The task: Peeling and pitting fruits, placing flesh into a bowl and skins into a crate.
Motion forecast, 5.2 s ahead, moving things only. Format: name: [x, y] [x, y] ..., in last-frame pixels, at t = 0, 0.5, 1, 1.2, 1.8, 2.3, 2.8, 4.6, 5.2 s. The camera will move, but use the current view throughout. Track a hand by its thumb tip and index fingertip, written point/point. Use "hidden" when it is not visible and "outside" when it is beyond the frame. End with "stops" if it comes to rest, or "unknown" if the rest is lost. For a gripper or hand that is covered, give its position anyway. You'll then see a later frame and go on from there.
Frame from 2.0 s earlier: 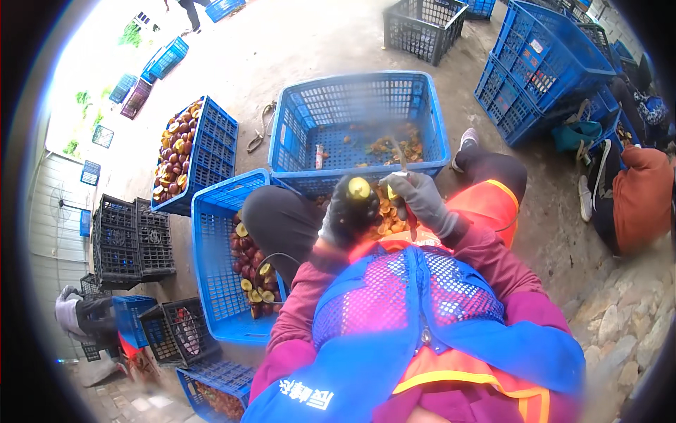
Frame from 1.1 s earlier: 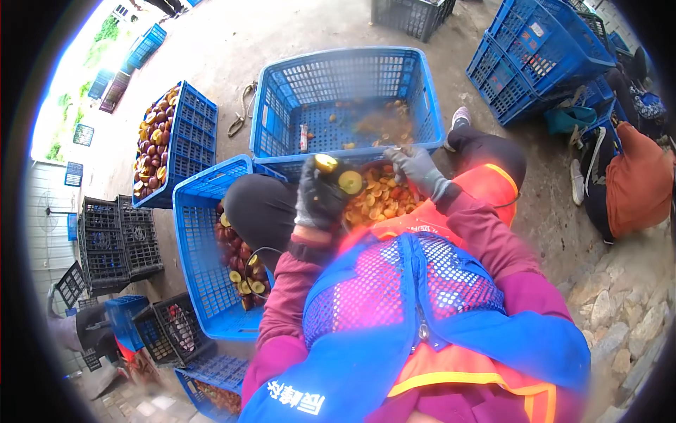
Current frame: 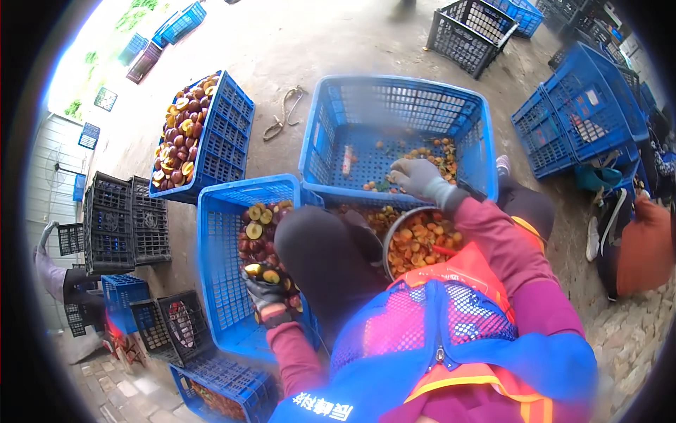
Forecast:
red and white snack packet: [348, 160] [347, 154] [356, 138] [399, 151] [444, 250] [509, 221] [431, 234] [425, 253] [442, 213]
cut purple plum halves: [263, 274] [276, 239] [270, 243] [267, 259] [253, 279] [245, 234] [378, 205] [243, 242] hidden
left hand: [258, 257]/[259, 250] [282, 232]/[283, 232] [282, 235]/[282, 234] [281, 240]/[281, 236] [258, 298]/[257, 289] [237, 245]/[242, 229] [395, 216]/[387, 195] [231, 251]/[247, 223] [222, 211]/[225, 203]
right hand: [395, 177]/[397, 173] [344, 172]/[344, 166] [357, 146]/[358, 136] [409, 168]/[403, 153] [458, 262]/[453, 247] [508, 238]/[500, 223] [435, 249]/[430, 234] [426, 261]/[436, 251] [441, 229]/[447, 223]

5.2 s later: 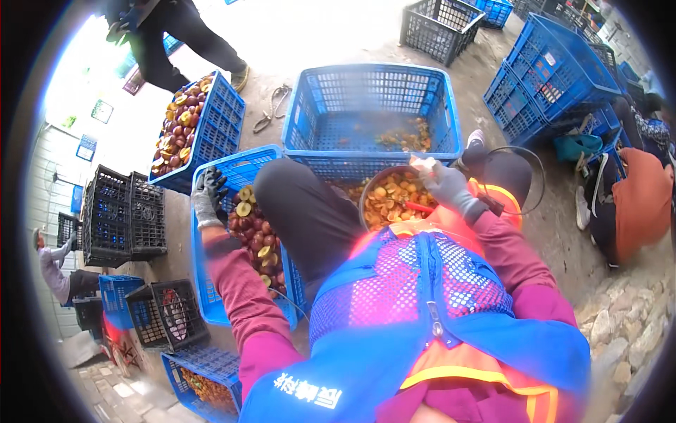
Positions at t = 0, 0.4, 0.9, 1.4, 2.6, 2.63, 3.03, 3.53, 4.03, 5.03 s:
red-handled pitting knife: [419, 207] [418, 208] [417, 209] [395, 191] [419, 145] [423, 140] [424, 119] [424, 103] [451, 128] [432, 146]
red and white snack packet: [425, 166] [397, 196] [407, 181] [382, 148] [408, 93] [413, 90] [411, 101] [430, 84] [455, 108] [441, 145]
torn wrapper piece: hidden hidden hidden hidden [345, 138] [351, 142] [389, 168] [328, 116] stops
yellow-orange fruit half: hidden hidden hidden hidden hidden hidden [426, 171] [426, 171] [426, 171] [395, 100]
left hand: [209, 170]/[213, 167] [269, 140]/[276, 136] [257, 217]/[262, 215] [271, 247]/[262, 240] [364, 115]/[361, 110] [371, 111]/[365, 103] [407, 104]/[405, 104] [361, 95]/[370, 102] [409, 104]/[408, 104] [402, 85]/[400, 85]
right hand: [425, 181]/[431, 177] [405, 205]/[410, 196] [402, 200]/[403, 193] [373, 175]/[371, 162] [409, 112]/[401, 100] [412, 107]/[404, 100] [409, 105]/[411, 95] [419, 86]/[422, 89] [445, 109]/[444, 114] [433, 142]/[432, 146]

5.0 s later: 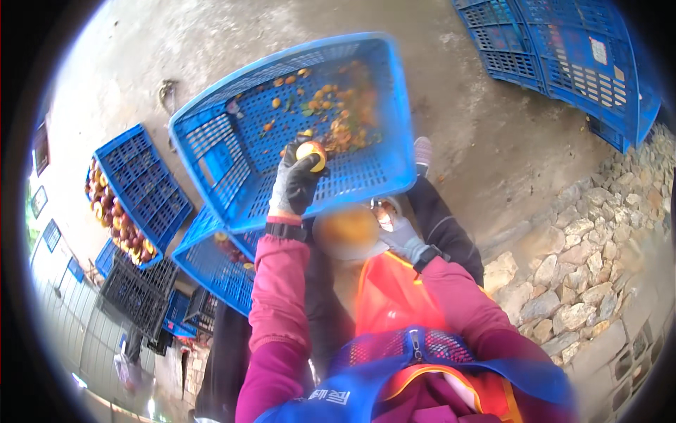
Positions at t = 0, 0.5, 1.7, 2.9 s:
red-handled pitting knife: [375, 209] hidden hidden [369, 262]
red and white snack packet: [384, 217] [306, 291] [435, 385] [373, 243]
yellow-orange fruit half: [311, 155] [287, 252] [380, 326] [339, 251]
left hand: [313, 158]/[309, 142] [290, 271]/[278, 252] [350, 332]/[376, 332] [327, 254]/[329, 246]
right hand: [374, 226]/[375, 213] [301, 309]/[312, 282] [411, 377]/[409, 388] [365, 253]/[368, 244]

